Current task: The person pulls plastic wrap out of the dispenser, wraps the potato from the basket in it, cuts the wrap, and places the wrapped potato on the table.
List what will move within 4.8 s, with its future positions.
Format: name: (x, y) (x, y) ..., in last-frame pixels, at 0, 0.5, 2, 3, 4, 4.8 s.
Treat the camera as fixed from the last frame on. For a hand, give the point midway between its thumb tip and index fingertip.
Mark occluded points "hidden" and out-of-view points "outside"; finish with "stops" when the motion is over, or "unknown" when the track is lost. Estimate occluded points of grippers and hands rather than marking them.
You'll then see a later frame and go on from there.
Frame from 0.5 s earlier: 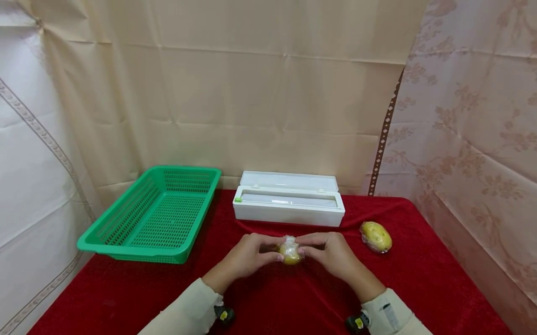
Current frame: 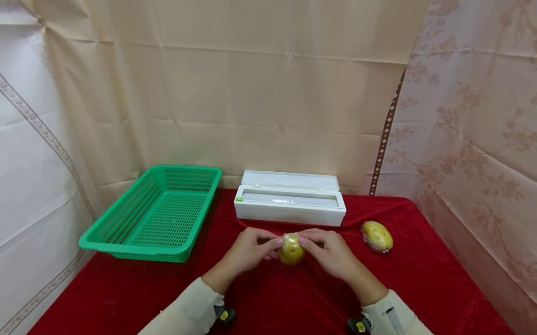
yellow potato in plastic wrap: (290, 249) (292, 253) (288, 258) (299, 247) (371, 217) (404, 231)
left hand: (285, 242) (287, 238) (285, 254) (295, 244) (355, 237) (370, 231)
right hand: (297, 238) (299, 236) (291, 262) (304, 244) (376, 213) (412, 223)

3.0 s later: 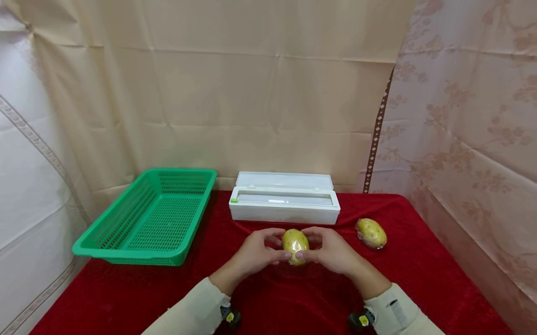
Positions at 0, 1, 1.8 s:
yellow potato in plastic wrap: (294, 247) (364, 215) (397, 227)
left hand: (290, 243) (349, 234) (364, 228)
right hand: (299, 243) (369, 210) (405, 220)

